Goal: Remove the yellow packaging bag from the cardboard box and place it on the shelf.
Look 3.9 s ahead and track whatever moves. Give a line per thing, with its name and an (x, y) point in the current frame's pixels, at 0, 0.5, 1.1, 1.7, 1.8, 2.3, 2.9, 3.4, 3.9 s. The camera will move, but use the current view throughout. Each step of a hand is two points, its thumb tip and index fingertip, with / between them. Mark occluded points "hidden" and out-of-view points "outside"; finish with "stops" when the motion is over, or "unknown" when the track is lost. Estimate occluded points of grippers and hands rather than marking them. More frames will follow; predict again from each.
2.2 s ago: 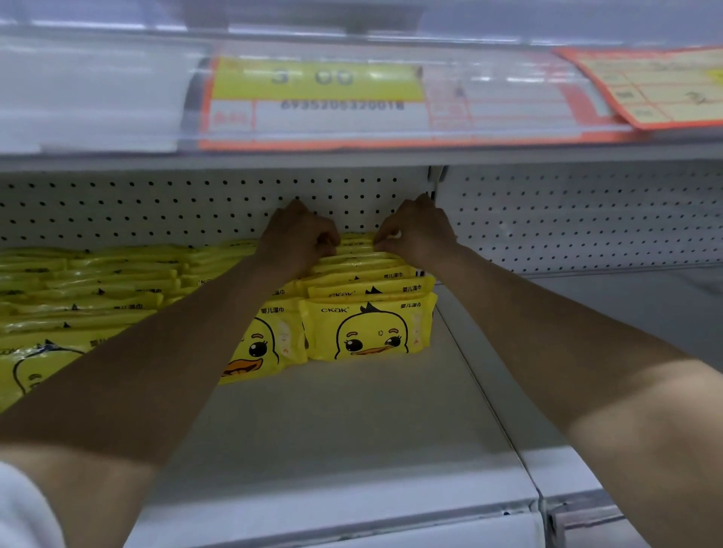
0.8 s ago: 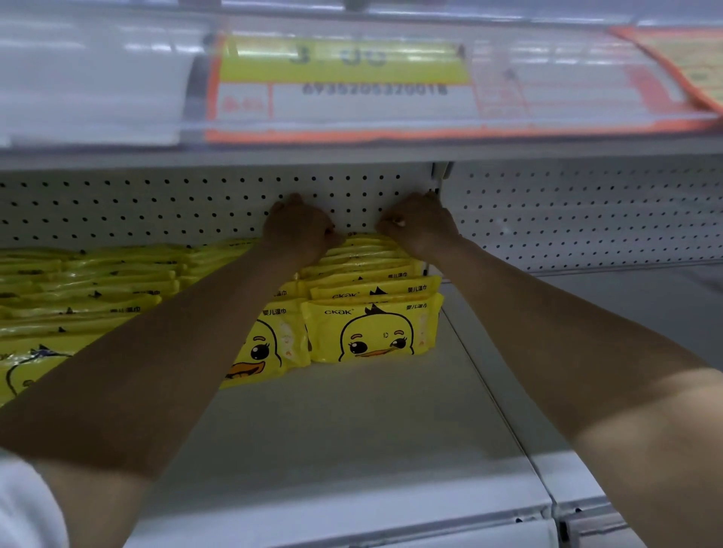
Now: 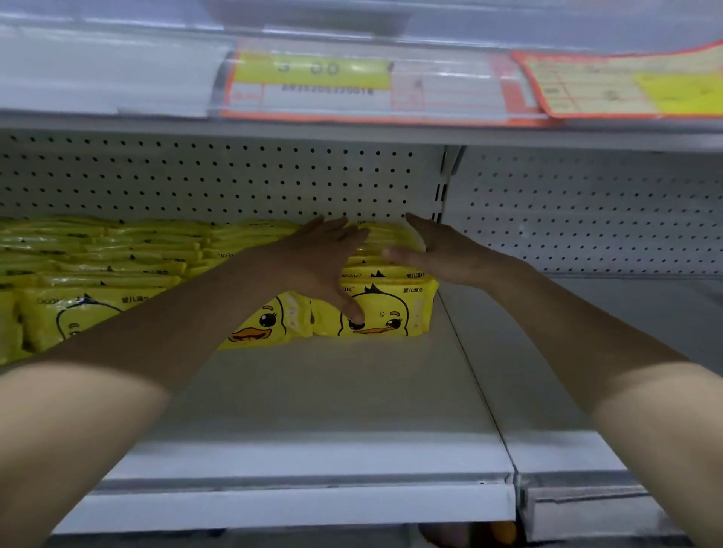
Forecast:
left hand: (361, 324)/(365, 230) (352, 338)/(362, 239) (217, 351)/(233, 232) (212, 346)/(239, 233) (219, 345)/(237, 232) (213, 346)/(239, 232) (106, 329)/(129, 208) (83, 348)/(113, 237) (43, 383)/(55, 249)
right hand: (379, 253)/(404, 212) (376, 330)/(385, 238) (272, 329)/(289, 227) (247, 337)/(245, 236) (260, 337)/(251, 235) (240, 332)/(249, 232) (151, 298)/(199, 211) (120, 352)/(118, 238) (78, 341)/(89, 233)

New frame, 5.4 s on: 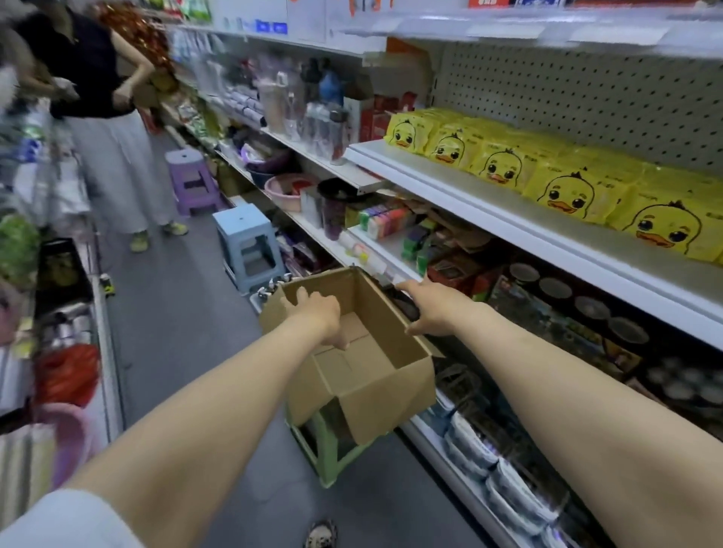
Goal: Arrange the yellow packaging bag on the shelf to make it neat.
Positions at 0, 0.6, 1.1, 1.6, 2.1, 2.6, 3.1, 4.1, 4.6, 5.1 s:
open brown cardboard box: (352, 348) (340, 329) (343, 337) (351, 340) (348, 347) (339, 403) (416, 532) hidden hidden hidden
left hand: (350, 343)/(325, 311) (319, 326)/(297, 317) (313, 334)/(296, 341) (310, 341)/(295, 349) (301, 342)/(296, 348) (291, 372)/(288, 380) (375, 449)/(365, 455) outside unknown
right hand: (403, 333)/(397, 283) (368, 307)/(370, 283) (361, 310)/(372, 293) (370, 307)/(381, 291) (381, 317)/(380, 295) (391, 388)/(407, 360) outside/(544, 540) unknown

